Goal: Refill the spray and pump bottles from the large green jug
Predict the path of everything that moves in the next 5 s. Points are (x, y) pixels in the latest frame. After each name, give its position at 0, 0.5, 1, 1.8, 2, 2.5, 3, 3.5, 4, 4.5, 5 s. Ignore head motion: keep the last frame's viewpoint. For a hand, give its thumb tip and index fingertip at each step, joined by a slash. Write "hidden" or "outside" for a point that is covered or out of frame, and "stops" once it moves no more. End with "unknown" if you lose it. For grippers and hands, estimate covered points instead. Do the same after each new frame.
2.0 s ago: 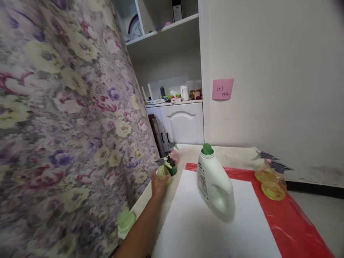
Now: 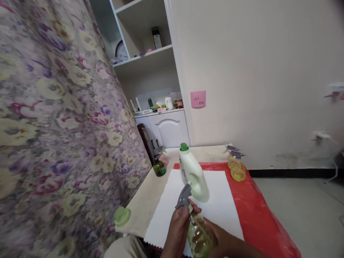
translucent yellow-green spray bottle: (200, 235) (199, 236) (201, 234) (203, 230) (202, 229) (203, 231) (201, 235) (200, 231) (201, 225) (202, 223) (202, 221)
grey and green trigger spray head: (184, 196) (183, 197) (183, 198) (186, 192) (185, 191) (186, 195) (184, 197) (173, 193) (145, 195) (155, 183) (173, 188)
left hand: (188, 205)/(195, 207) (189, 208)/(191, 203) (189, 206)/(192, 202) (191, 200)/(196, 197) (192, 198)/(194, 195) (193, 201)/(192, 195) (188, 202)/(190, 198) (177, 196)/(175, 189) (151, 194)/(148, 187) (158, 188)/(159, 192) (170, 189)/(171, 187)
right hand: outside/(192, 225) outside/(194, 224) outside/(195, 222) outside/(196, 216) outside/(196, 214) outside/(195, 216) outside/(195, 223) outside/(196, 219) outside/(199, 212) (204, 252)/(201, 211) (202, 238)/(200, 211)

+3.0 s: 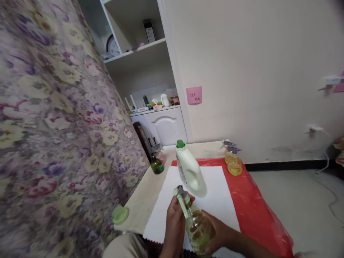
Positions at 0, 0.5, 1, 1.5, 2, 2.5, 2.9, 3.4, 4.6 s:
translucent yellow-green spray bottle: (198, 230) (197, 225) (198, 220) (199, 218) (200, 216) (196, 216) (183, 202) (183, 204) (184, 201)
grey and green trigger spray head: (180, 194) (170, 190) (141, 194) (152, 181) (171, 186) (172, 187) (173, 187) (168, 185) (168, 185)
left hand: (184, 199)/(187, 195) (173, 193)/(171, 186) (147, 193)/(144, 186) (154, 186)/(156, 190) (168, 187)/(169, 185) (164, 191)/(169, 185) (166, 191)/(169, 183) (169, 193)/(173, 188) (182, 209)/(183, 190)
right hand: outside/(192, 219) outside/(193, 214) (204, 252)/(196, 208) (201, 245)/(198, 206) (200, 232)/(198, 206) (194, 232)/(197, 204) (180, 215)/(187, 192) (183, 220)/(192, 195) (188, 168)/(195, 172)

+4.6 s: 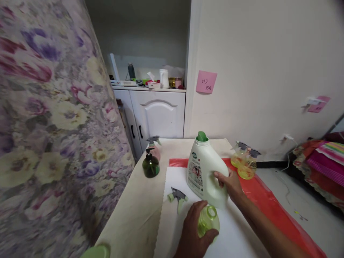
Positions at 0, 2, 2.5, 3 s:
translucent yellow-green spray bottle: (209, 221) (206, 231) stops
large pale green jug: (206, 172) outside stops
left hand: (212, 236)/(208, 205) (220, 224)/(219, 210) (221, 222)/(221, 211) (221, 220)/(220, 212)
right hand: (214, 174)/(220, 179) (312, 250)/(284, 210) outside/(279, 221) outside/(280, 221)

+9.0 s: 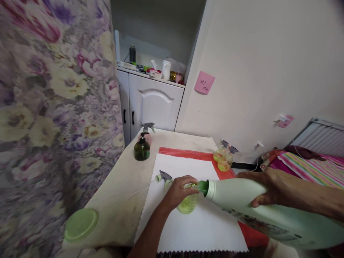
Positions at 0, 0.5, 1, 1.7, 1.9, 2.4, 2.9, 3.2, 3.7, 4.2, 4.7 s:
translucent yellow-green spray bottle: (188, 200) (188, 200) (187, 201) (187, 201) (187, 201) (187, 200) (187, 200) (188, 199) (190, 197) (190, 192) (190, 190)
large pale green jug: hidden hidden (260, 209) (260, 209) (260, 209) (260, 209) (257, 217) (254, 219) (246, 195) (200, 154) (193, 155)

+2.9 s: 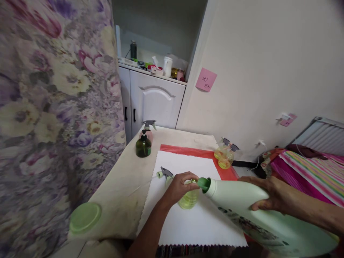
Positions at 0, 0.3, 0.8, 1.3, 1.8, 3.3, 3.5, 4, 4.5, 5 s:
translucent yellow-green spray bottle: (188, 196) (189, 195) (191, 193) (191, 188) (191, 186) (189, 192) (194, 191) (217, 203) stops
grey and green trigger spray head: (166, 173) (166, 173) (166, 173) (166, 173) (166, 173) (166, 167) (160, 161) (148, 165) (208, 165) (229, 162)
large pale green jug: (257, 213) (254, 215) (247, 192) (201, 152) (194, 152) stops
left hand: (200, 186)/(201, 182) (201, 186)/(201, 183) (199, 186)/(202, 180) (198, 189)/(200, 183) (200, 192)/(199, 181) (163, 169)/(161, 165) (160, 163)/(155, 159) (154, 166)/(150, 164) (219, 165)/(209, 157) (240, 164)/(230, 156)
right hand: (251, 207)/(238, 185) (252, 211)/(238, 188) (250, 182)/(244, 166) (209, 152)/(214, 144) (203, 157)/(205, 149) (186, 208)/(193, 180) (190, 205)/(197, 179) (215, 217)/(217, 190) (215, 221)/(215, 191) (214, 222)/(214, 190)

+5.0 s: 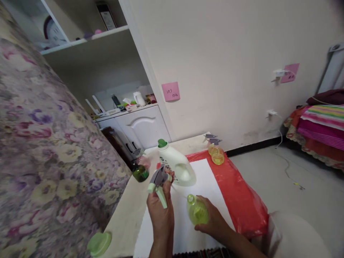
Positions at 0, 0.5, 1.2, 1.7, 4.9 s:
translucent yellow-green spray bottle: (198, 211) (199, 210) (198, 210) (199, 215) (200, 222)
grey and green trigger spray head: (159, 181) (182, 195) (182, 199) (184, 201) hidden
left hand: (169, 179)/(167, 172) (191, 195)/(185, 187) (191, 202)/(187, 191) (192, 205)/(188, 192) unknown
right hand: (197, 229)/(197, 197) (197, 230)/(196, 196) (197, 231)/(197, 196) (198, 234)/(197, 198) (204, 203)/(189, 218)

